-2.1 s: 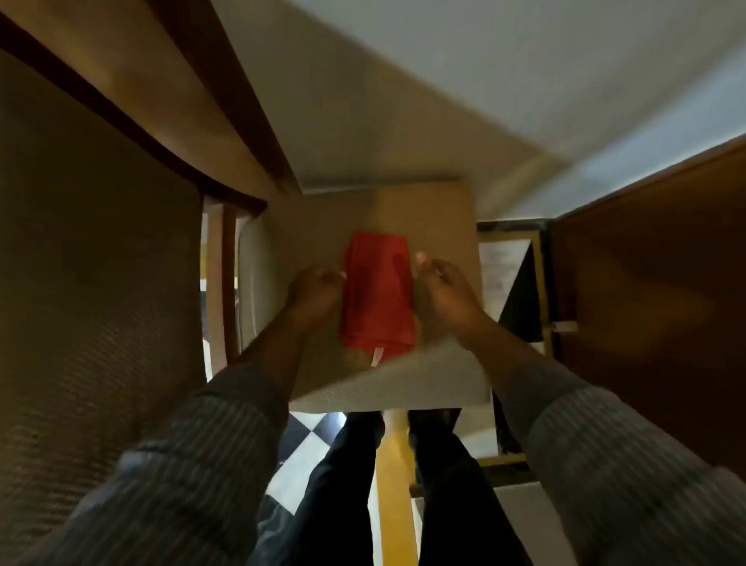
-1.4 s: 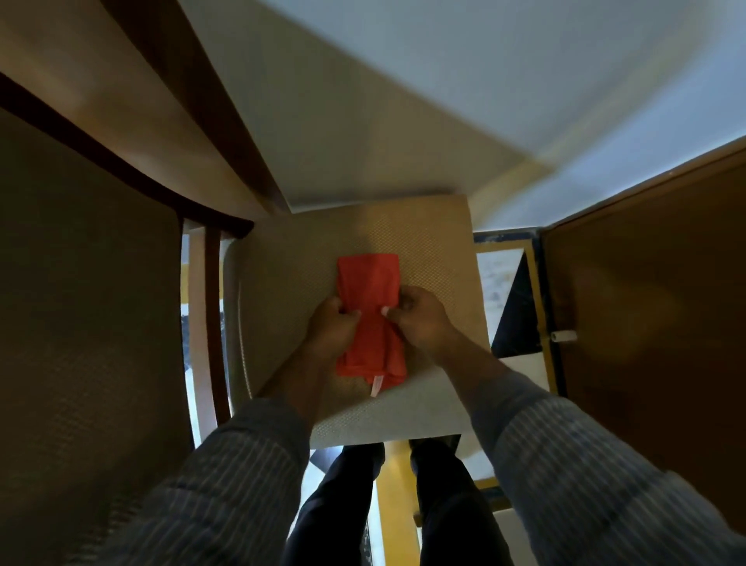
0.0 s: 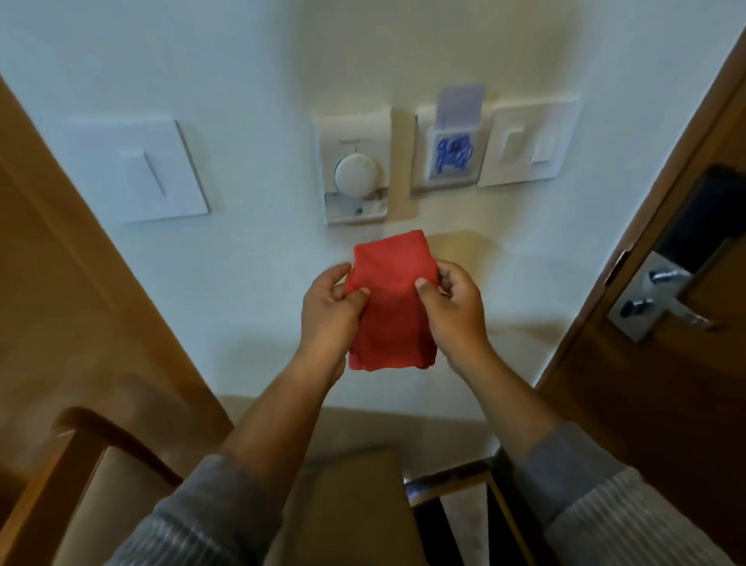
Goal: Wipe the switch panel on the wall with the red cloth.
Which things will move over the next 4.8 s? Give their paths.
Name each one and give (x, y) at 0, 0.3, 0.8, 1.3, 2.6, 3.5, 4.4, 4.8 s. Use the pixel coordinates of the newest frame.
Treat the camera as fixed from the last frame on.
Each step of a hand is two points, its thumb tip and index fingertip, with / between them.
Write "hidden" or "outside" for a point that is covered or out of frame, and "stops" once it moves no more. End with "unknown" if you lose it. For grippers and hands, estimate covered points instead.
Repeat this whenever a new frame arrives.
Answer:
red cloth: (392, 303) (463, 217) (451, 180) (453, 172) (460, 177) (468, 180) (481, 174) (480, 179)
left hand: (362, 293)/(354, 265) (430, 219)/(431, 172) (439, 179)/(440, 146) outside outside outside stops
right hand: (419, 278)/(421, 263) (490, 198)/(510, 168) (446, 174)/(470, 145) (400, 178)/(421, 122) (405, 194)/(422, 132) (418, 189)/(424, 138) (434, 180)/(439, 129) (432, 194)/(435, 144)

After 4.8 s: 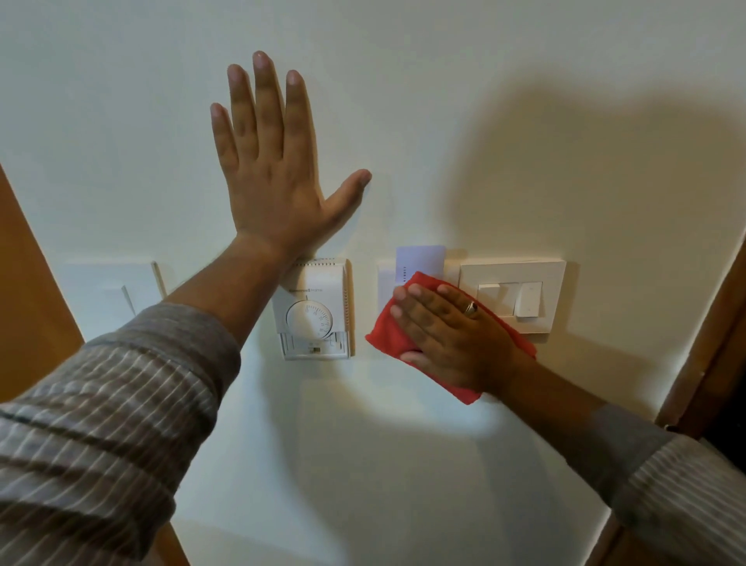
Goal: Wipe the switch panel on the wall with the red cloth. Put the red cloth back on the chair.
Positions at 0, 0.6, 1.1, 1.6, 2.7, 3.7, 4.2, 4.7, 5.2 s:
red cloth: (443, 335) (423, 330) (419, 329) (430, 339) (428, 337) (422, 335) (423, 346) (399, 388) (256, 510)
left hand: (360, 158)/(278, 73) (363, 158)/(282, 76) (361, 157)/(284, 76) (362, 162)/(285, 78) (362, 163)/(285, 79) (360, 161)/(271, 80) (359, 163)/(272, 82) (330, 288)/(274, 229) (237, 445)/(266, 441)
right hand: (401, 339)/(396, 294) (375, 339)/(378, 286) (367, 344)/(376, 280) (386, 360)/(395, 295) (381, 340)/(387, 290) (378, 336)/(381, 289) (432, 308)/(440, 276) (400, 337)/(406, 331) (273, 412)/(297, 388)

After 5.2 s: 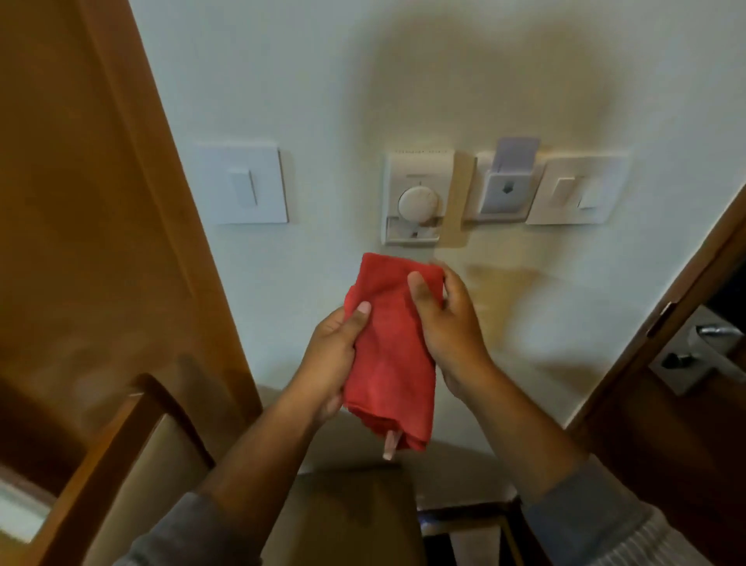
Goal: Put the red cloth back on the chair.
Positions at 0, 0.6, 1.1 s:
red cloth: (393, 348) (311, 519) outside
left hand: (368, 305)/(384, 305) (300, 487)/(298, 478) outside
right hand: (410, 273)/(417, 259) (331, 495)/(341, 448) outside/(338, 544)

